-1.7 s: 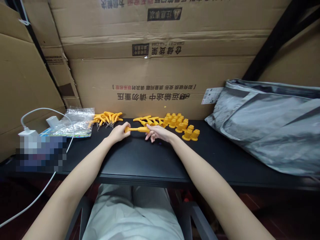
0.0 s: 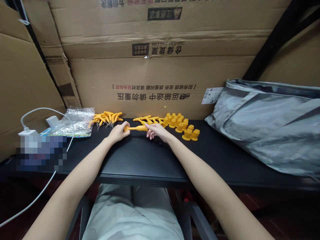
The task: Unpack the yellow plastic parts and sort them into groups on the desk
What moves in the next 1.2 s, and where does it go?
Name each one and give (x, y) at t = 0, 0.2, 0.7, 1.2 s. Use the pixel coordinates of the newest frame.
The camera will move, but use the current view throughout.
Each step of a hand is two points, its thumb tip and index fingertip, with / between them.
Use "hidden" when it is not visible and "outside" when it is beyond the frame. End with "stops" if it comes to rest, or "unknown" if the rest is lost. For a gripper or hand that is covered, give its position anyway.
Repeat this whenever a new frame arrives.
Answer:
yellow plastic piece with metal chain: (127, 129) (127, 129) (127, 129) (116, 116)
yellow branched plastic piece: (143, 128) (143, 128) (143, 128) (142, 112)
left hand: (129, 131)/(130, 129) (129, 131)/(130, 129) (131, 132)/(131, 125) (121, 126)/(121, 116)
right hand: (143, 123)/(146, 131) (143, 123)/(145, 131) (144, 123)/(142, 130) (142, 116)/(144, 112)

